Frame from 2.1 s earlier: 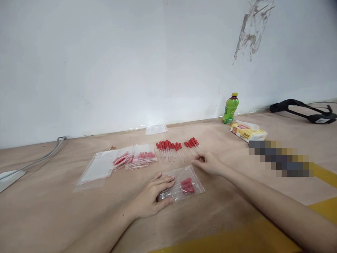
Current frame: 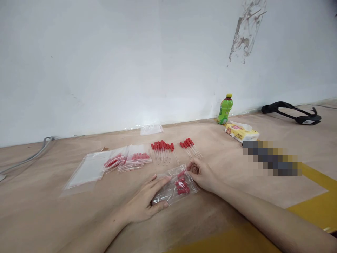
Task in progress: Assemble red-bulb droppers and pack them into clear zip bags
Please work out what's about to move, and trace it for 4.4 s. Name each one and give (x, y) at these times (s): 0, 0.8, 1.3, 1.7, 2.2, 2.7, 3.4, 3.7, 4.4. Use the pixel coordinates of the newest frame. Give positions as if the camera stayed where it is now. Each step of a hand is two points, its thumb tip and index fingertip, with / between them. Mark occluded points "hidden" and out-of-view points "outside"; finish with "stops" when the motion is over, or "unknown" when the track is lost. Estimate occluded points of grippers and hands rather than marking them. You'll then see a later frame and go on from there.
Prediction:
clear zip bag of red droppers: (175, 186) (175, 187) (176, 187) (175, 187) (176, 186) (175, 186) (176, 186) (180, 168) (128, 148)
red-bulb dropper: (185, 150) (182, 148) (200, 155) (190, 166) (182, 174) (177, 177) hidden hidden hidden
right hand: (185, 172)/(187, 170) (181, 147)/(183, 147) (198, 152)/(203, 143) (194, 161)/(196, 161) (187, 173)/(183, 173) (183, 175)/(187, 174) (183, 178)/(185, 180) (191, 161)/(187, 160) (189, 172)/(191, 173)

